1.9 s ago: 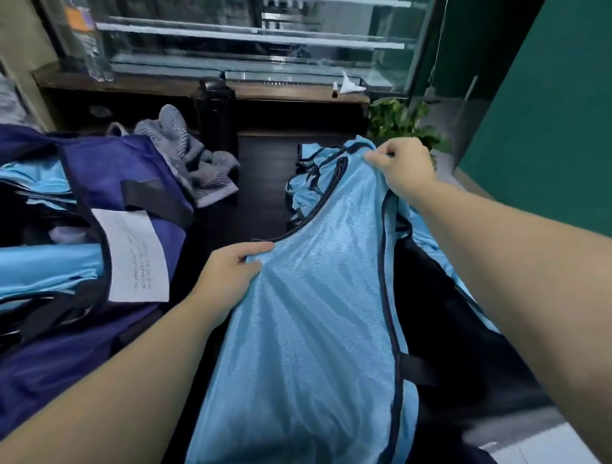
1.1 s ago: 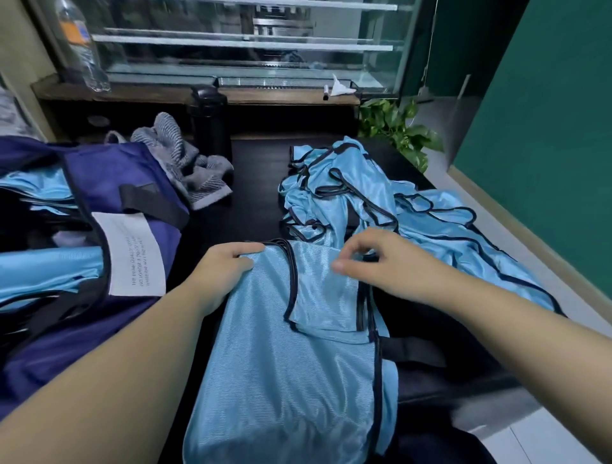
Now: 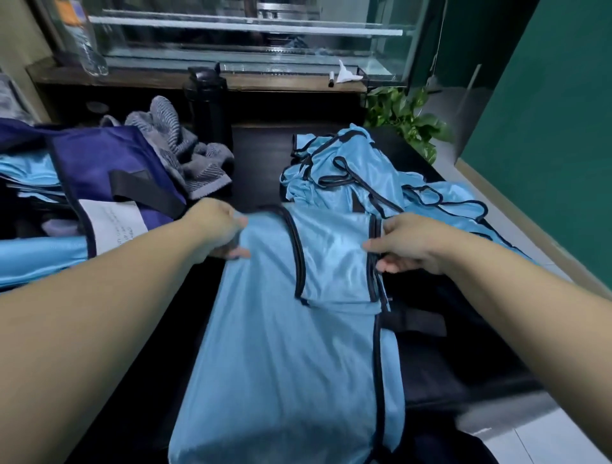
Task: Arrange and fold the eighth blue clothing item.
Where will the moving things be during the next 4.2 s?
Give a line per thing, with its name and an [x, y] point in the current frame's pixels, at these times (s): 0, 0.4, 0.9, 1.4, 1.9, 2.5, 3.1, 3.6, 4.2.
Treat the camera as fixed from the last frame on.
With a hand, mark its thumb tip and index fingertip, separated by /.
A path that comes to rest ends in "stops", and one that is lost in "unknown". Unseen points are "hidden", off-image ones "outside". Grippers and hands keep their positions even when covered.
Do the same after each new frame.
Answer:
light blue vest with black trim: [295, 330] [284, 346] [278, 395] [288, 398] [290, 400] [283, 379] [301, 312] [319, 374] [282, 364]
left hand: [243, 218]/[238, 225] [195, 230]/[209, 208] [196, 371]/[239, 344] [347, 332]/[345, 281] [339, 323]/[343, 274] [246, 302]/[237, 283] [241, 238]/[219, 235] [216, 458]/[261, 383] [227, 429]/[201, 439]
right hand: [360, 246]/[369, 247] [360, 236]/[361, 224] [383, 362]/[358, 346] [351, 278]/[341, 256] [395, 268]/[367, 267] [352, 298]/[349, 271] [397, 234]/[385, 217] [427, 428]/[416, 367] [373, 364]/[348, 336]

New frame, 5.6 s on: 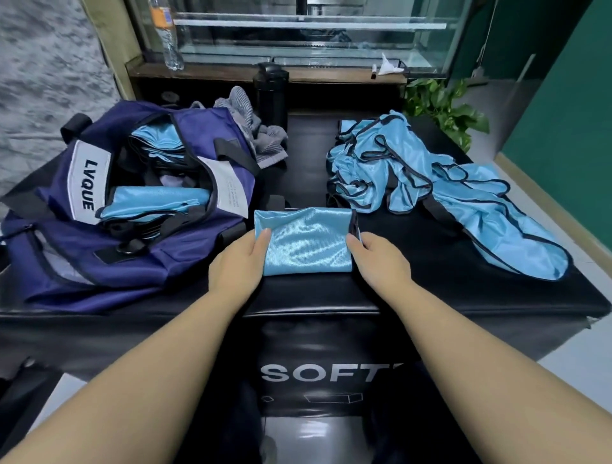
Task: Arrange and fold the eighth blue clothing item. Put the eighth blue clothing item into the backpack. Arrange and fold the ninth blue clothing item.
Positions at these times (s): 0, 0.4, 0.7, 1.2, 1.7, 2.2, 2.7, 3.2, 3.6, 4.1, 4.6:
light blue vest with black trim: [306, 241] [310, 244] [317, 260] [292, 305] [235, 207] [149, 200] [166, 193] [161, 194] [154, 195] stops
left hand: [266, 227]/[269, 238] [279, 223]/[255, 246] [304, 239]/[271, 262] [287, 255]/[268, 243] [219, 239]/[217, 220] [85, 178]/[72, 184] [112, 171]/[119, 177] [176, 201]/[187, 191] [244, 201]/[255, 193] [306, 234]/[301, 218] [294, 232]/[300, 223]
right hand: [351, 235]/[366, 258] [357, 236]/[360, 250] [360, 268]/[359, 271] [283, 260]/[251, 207] [238, 166]/[243, 177] [187, 181]/[198, 175] [175, 193]/[186, 200] [174, 209]/[184, 196] [295, 230]/[280, 209] [416, 215]/[424, 197] [389, 172]/[408, 150]

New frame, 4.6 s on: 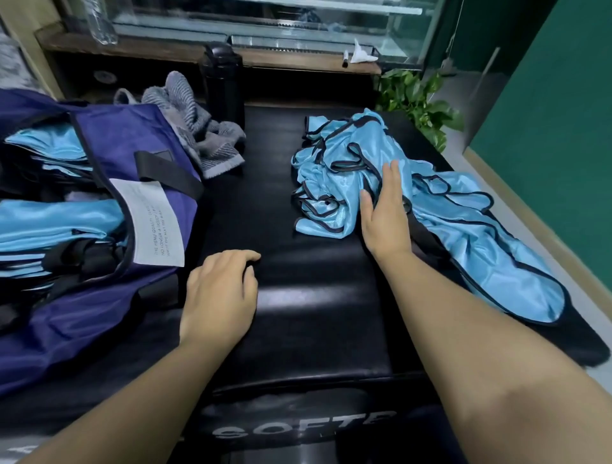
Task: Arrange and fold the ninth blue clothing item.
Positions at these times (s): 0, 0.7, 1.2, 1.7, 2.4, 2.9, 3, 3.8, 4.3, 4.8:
light blue vest with black trim: [371, 155] [377, 160] [375, 171] [362, 187] [342, 271] [314, 395] [307, 379] [317, 394] [302, 416] outside
left hand: [247, 269]/[256, 255] [247, 273]/[255, 258] [246, 273]/[255, 261] [248, 272]/[255, 256] [288, 324]/[289, 319] outside [226, 453]/[260, 454] [268, 335]/[257, 351] [242, 326]/[219, 340] [205, 342]/[189, 315]
right hand: [364, 189]/[386, 162] [371, 184]/[377, 177] [357, 159]/[344, 158] [345, 253]/[348, 258] [263, 440]/[237, 427] [349, 349]/[335, 336] [344, 340]/[348, 301] [393, 323]/[410, 298] [383, 337]/[389, 345] [442, 369]/[444, 385]

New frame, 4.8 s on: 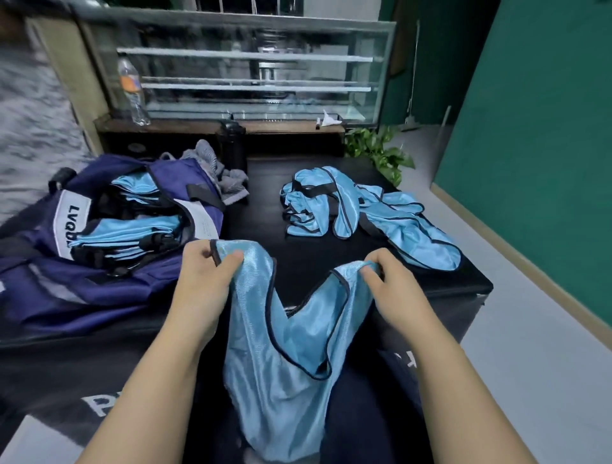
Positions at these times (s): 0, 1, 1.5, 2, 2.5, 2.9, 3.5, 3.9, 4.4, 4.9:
light blue vest with black trim: [292, 349] outside outside outside outside outside outside outside outside outside
left hand: [245, 246]/[233, 246] [317, 340]/[293, 344] [244, 320]/[196, 408] [200, 290]/[216, 245] [217, 324]/[266, 293] [234, 312]/[256, 267] [296, 436]/[346, 443] [315, 407]/outside outside/[417, 410] [407, 402]/[295, 393]
right hand: [362, 266]/[362, 272] [351, 340]/[369, 339] [409, 289]/[408, 328] [319, 310]/[314, 344] [323, 317]/[334, 293] [334, 315]/[326, 280] [372, 286]/[381, 348] [456, 288]/[482, 305] [359, 309]/[387, 332] [365, 340]/[337, 345]

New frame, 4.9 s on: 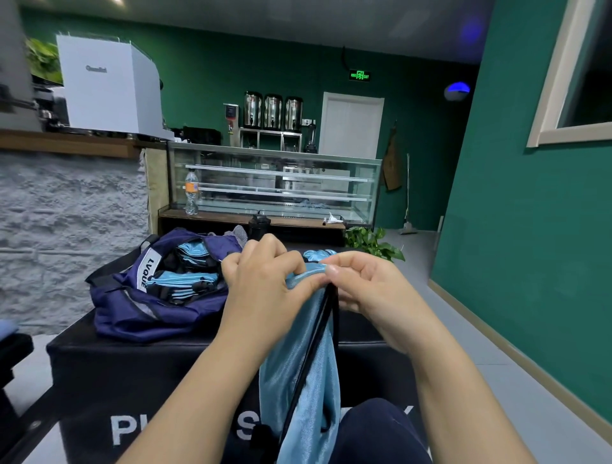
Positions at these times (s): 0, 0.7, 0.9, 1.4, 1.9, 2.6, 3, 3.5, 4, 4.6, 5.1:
light blue vest with black trim: [302, 373] [311, 367] [314, 366] [310, 289] [313, 272] [327, 278] [320, 287] [317, 298] [316, 306] [304, 299] [302, 303]
left hand: [330, 270]/[300, 285] [315, 285]/[312, 300] [327, 291]/[295, 313] [337, 177]/[298, 180] [307, 151]/[289, 163] [339, 251]/[324, 256] [301, 235]/[284, 234] [296, 238]/[287, 239] [287, 251]/[282, 231] [275, 268]/[289, 260] [275, 276]/[286, 271]
right hand: [323, 268]/[314, 268] [337, 276]/[332, 271] [337, 280]/[333, 276] [364, 175]/[360, 168] [351, 144]/[344, 155] [358, 129]/[355, 147] [411, 154]/[403, 163] [406, 154]/[398, 165] [372, 174]/[369, 181] [340, 212]/[341, 218] [327, 231]/[330, 234]

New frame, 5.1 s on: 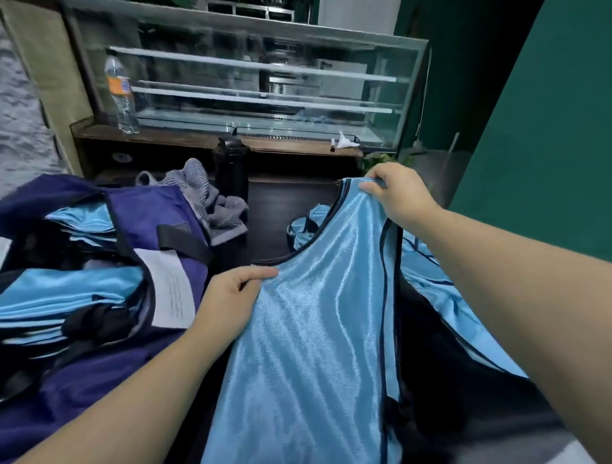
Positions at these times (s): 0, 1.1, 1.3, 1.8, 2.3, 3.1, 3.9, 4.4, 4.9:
light blue vest with black trim: [314, 335] [298, 398] [296, 396] [301, 397] [302, 394] [319, 407] [324, 410] [325, 424] [336, 422]
left hand: [258, 276]/[281, 273] [248, 303]/[274, 298] [250, 302]/[274, 297] [255, 303]/[250, 303] [270, 296]/[257, 302] [229, 354]/[246, 348] [331, 389]/[352, 365] [334, 394]/[351, 361] [353, 397]/[370, 375]
right hand: [361, 180]/[367, 188] [326, 349]/[316, 333] [319, 363]/[316, 343] [363, 331]/[389, 322] [364, 318]/[372, 322] [375, 329]/[366, 315] [395, 310]/[403, 316] [383, 413]/[392, 375] [413, 361]/[409, 353]

